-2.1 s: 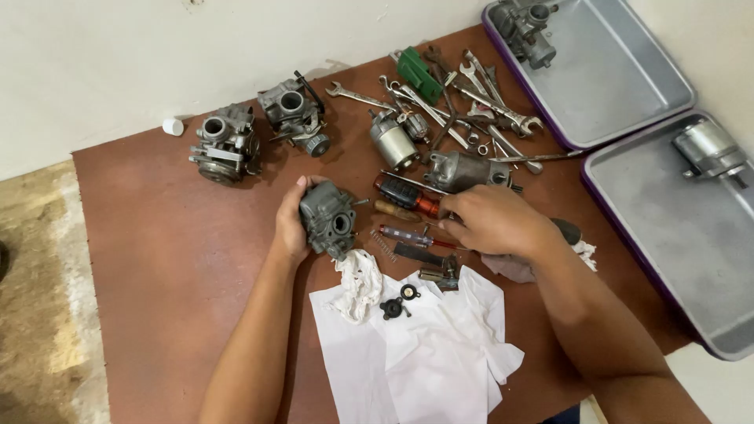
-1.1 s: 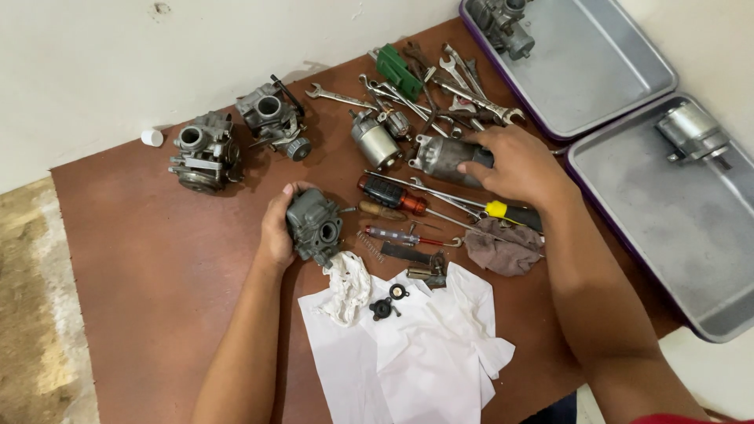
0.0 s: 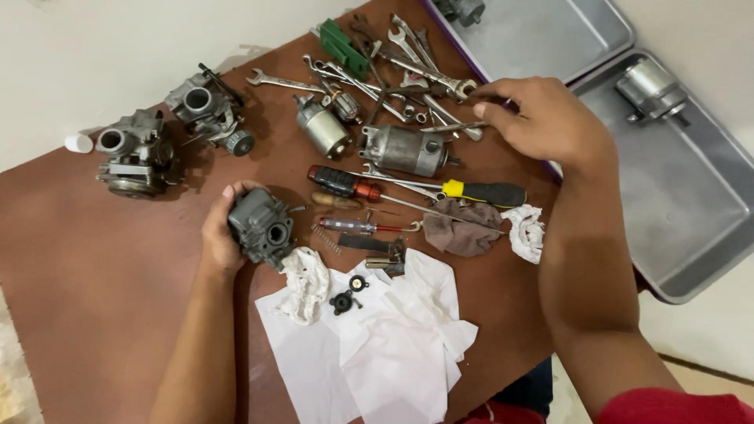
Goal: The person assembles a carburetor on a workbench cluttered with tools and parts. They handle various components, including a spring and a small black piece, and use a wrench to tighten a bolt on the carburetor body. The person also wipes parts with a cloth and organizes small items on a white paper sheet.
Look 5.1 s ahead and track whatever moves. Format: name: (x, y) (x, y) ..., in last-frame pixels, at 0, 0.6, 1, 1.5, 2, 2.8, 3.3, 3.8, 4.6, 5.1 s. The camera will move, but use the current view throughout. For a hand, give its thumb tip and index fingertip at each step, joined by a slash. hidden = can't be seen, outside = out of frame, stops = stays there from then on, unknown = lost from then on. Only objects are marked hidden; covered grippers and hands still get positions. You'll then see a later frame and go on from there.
brown rag: (462, 227) (462, 227) (462, 227) (462, 227) (467, 211) (476, 184) (477, 198) (448, 229) stops
large white tissue: (405, 336) (405, 336) (405, 336) (405, 336) (405, 336) (405, 336) (405, 336) (405, 336) (358, 356) (353, 342)
right hand: (487, 112)/(481, 100) (472, 180)/(482, 161) (471, 178)/(480, 170) (462, 178)/(475, 168) (408, 232)/(417, 229) (483, 185)/(481, 166) (462, 196)/(462, 192) (408, 351)/(405, 273) (366, 364)/(361, 341) (391, 304)/(382, 297)

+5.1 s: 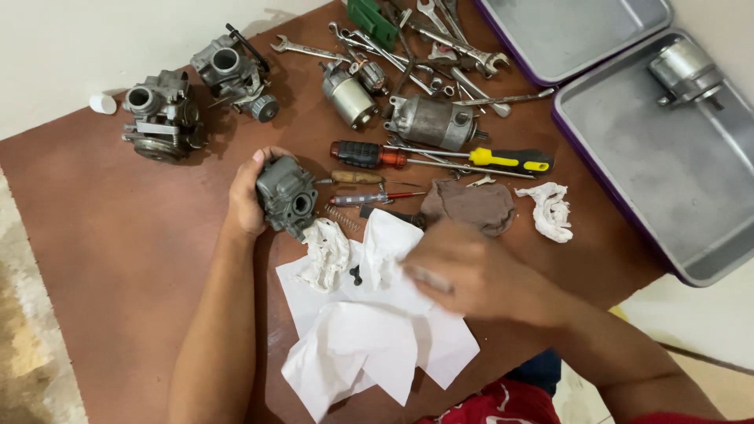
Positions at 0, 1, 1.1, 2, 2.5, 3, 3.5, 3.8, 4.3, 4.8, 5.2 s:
large tarnished starter motor: (432, 122) (432, 122) (432, 122) (427, 121) (435, 107) stops
brown rag: (469, 206) (469, 206) (469, 206) (469, 206) (469, 206) (469, 206) (468, 209) (503, 179) (462, 221) (469, 218) (454, 203)
large white tissue: (371, 312) (374, 302) (374, 302) (374, 302) (374, 302) (374, 302) (374, 302) (374, 302) (374, 302) (333, 328) (351, 313)
small crumpled white tissue: (548, 211) (548, 211) (548, 211) (548, 211) (548, 211) (548, 211) (544, 204) (549, 188) stops
right hand: (414, 274)/(405, 267) (532, 75)/(525, 64) (522, 70)/(516, 57) (437, 135)/(444, 100) (457, 105)/(459, 83) (538, 120)/(542, 103) (497, 232)/(502, 205) (530, 203)/(530, 197) (483, 247)/(500, 220) (395, 331)/(395, 323) (448, 242)/(459, 231)

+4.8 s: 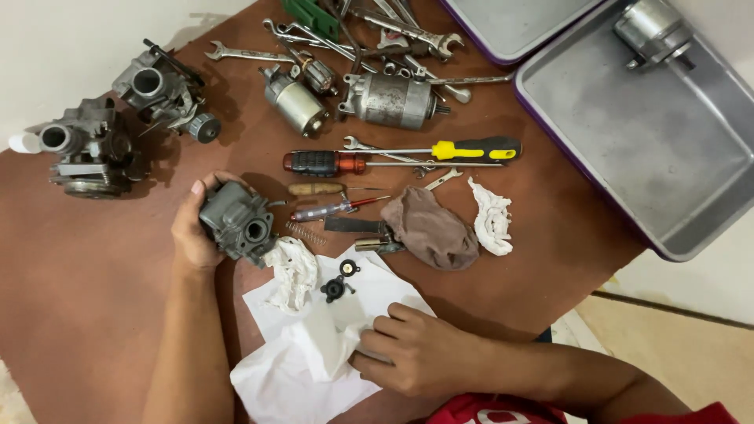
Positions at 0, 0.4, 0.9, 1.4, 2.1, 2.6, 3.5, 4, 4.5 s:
large tarnished starter motor: (392, 101) (392, 101) (392, 101) (392, 101) (392, 101) (383, 95) (356, 47) (250, 127) (244, 145)
brown rag: (431, 228) (409, 217) (405, 228) (398, 273) stops
large white tissue: (304, 359) (320, 341) stops
right hand: (363, 364)/(361, 355) (412, 256)/(422, 242) (426, 254)/(432, 241) (450, 197)/(451, 157) (410, 131)/(411, 78) (398, 129)/(408, 76) (362, 98)/(381, 35) (252, 163)/(275, 116) (252, 174)/(265, 121)

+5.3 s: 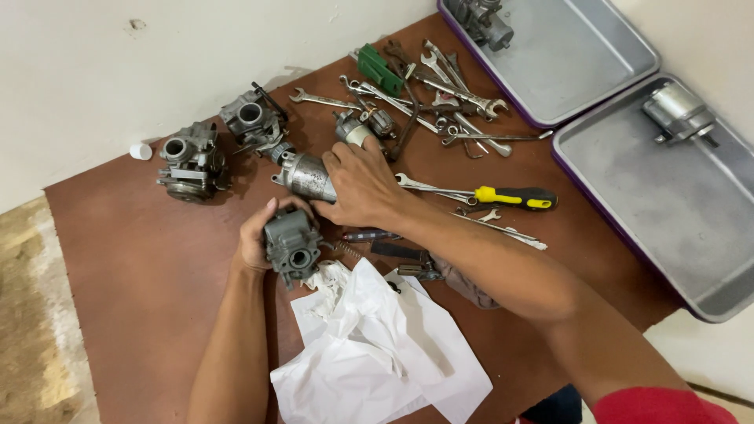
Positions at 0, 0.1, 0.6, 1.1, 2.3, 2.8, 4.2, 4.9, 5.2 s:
gray carburetor body: (292, 244) (290, 246) (281, 253) (280, 253) (275, 257) (274, 257) (270, 257) (272, 257) (276, 256)
brown rag: (468, 289) (468, 289) (468, 289) (468, 289) (468, 289) (468, 289) (460, 272) (534, 235) (525, 231)
yellow and black screwdriver: (487, 194) (487, 194) (487, 194) (487, 194) (479, 177) stops
left hand: (273, 201)/(313, 212) (273, 199)/(313, 215) (265, 204)/(307, 230) (264, 201)/(304, 229) (259, 210)/(295, 239) (260, 210)/(297, 239) (255, 208)/(292, 238) (264, 211)/(296, 238) (266, 211)/(299, 238)
right hand: (316, 199)/(326, 155) (316, 200)/(326, 157) (317, 211)/(317, 167) (323, 215)/(320, 165) (499, 173)/(494, 158) (414, 237)/(419, 229) (424, 249)/(434, 232) (572, 238)/(568, 213) (550, 238)/(548, 215)

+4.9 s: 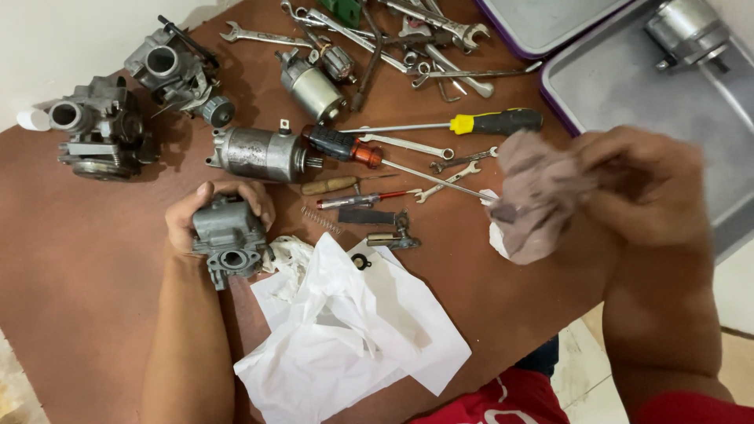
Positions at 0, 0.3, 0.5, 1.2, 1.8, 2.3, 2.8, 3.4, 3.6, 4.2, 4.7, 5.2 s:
gray carburetor body: (229, 240) (233, 239) (233, 238) (233, 231) (233, 234) (233, 233) (233, 233) (235, 231) (234, 230) (239, 221) (227, 224) (209, 224)
brown rag: (536, 194) (527, 191) (440, 221) stops
large white tissue: (329, 329) (329, 329) (329, 329) (322, 330) (310, 336) (303, 358) (306, 349) (319, 327) (320, 325) (317, 315) hidden hidden
left hand: (208, 185)/(256, 213) (211, 186)/(259, 213) (212, 183)/(260, 212) (211, 177)/(260, 205) (213, 180)/(260, 207) (212, 180)/(260, 206) (209, 176)/(265, 208) (211, 175)/(260, 206) (208, 176)/(257, 204) (209, 174)/(259, 199) (184, 173)/(240, 195) (167, 176)/(215, 199)
right hand: (583, 199)/(581, 171) (556, 202)/(556, 174) (491, 244)/(486, 228) (390, 336)/(387, 328) (356, 389)/(355, 339) outside/(336, 414) (369, 282)/(345, 265) (360, 273)/(361, 265) (357, 282)/(356, 278) (340, 300)/(332, 293) (308, 300)/(309, 294) (290, 294)/(283, 282)

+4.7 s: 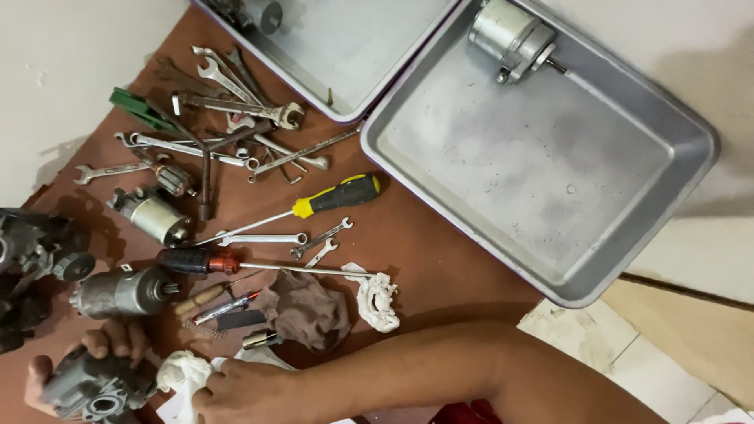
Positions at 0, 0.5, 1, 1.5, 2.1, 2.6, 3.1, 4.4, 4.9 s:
gray carburetor body: (100, 386) (92, 387) (84, 402) (48, 421) outside outside (86, 404) (92, 355) (150, 282)
left hand: (40, 358)/(107, 353) (31, 363)/(92, 360) (26, 375)/(95, 368) outside/(58, 382) outside/(79, 385) outside/(70, 377) outside/(88, 346) outside/(53, 321) outside/(28, 331)
right hand: (224, 415)/(225, 407) (218, 405)/(209, 395) outside/(221, 413) (189, 405)/(185, 396) outside outside outside (89, 297)/(93, 292) (131, 258)/(128, 259)

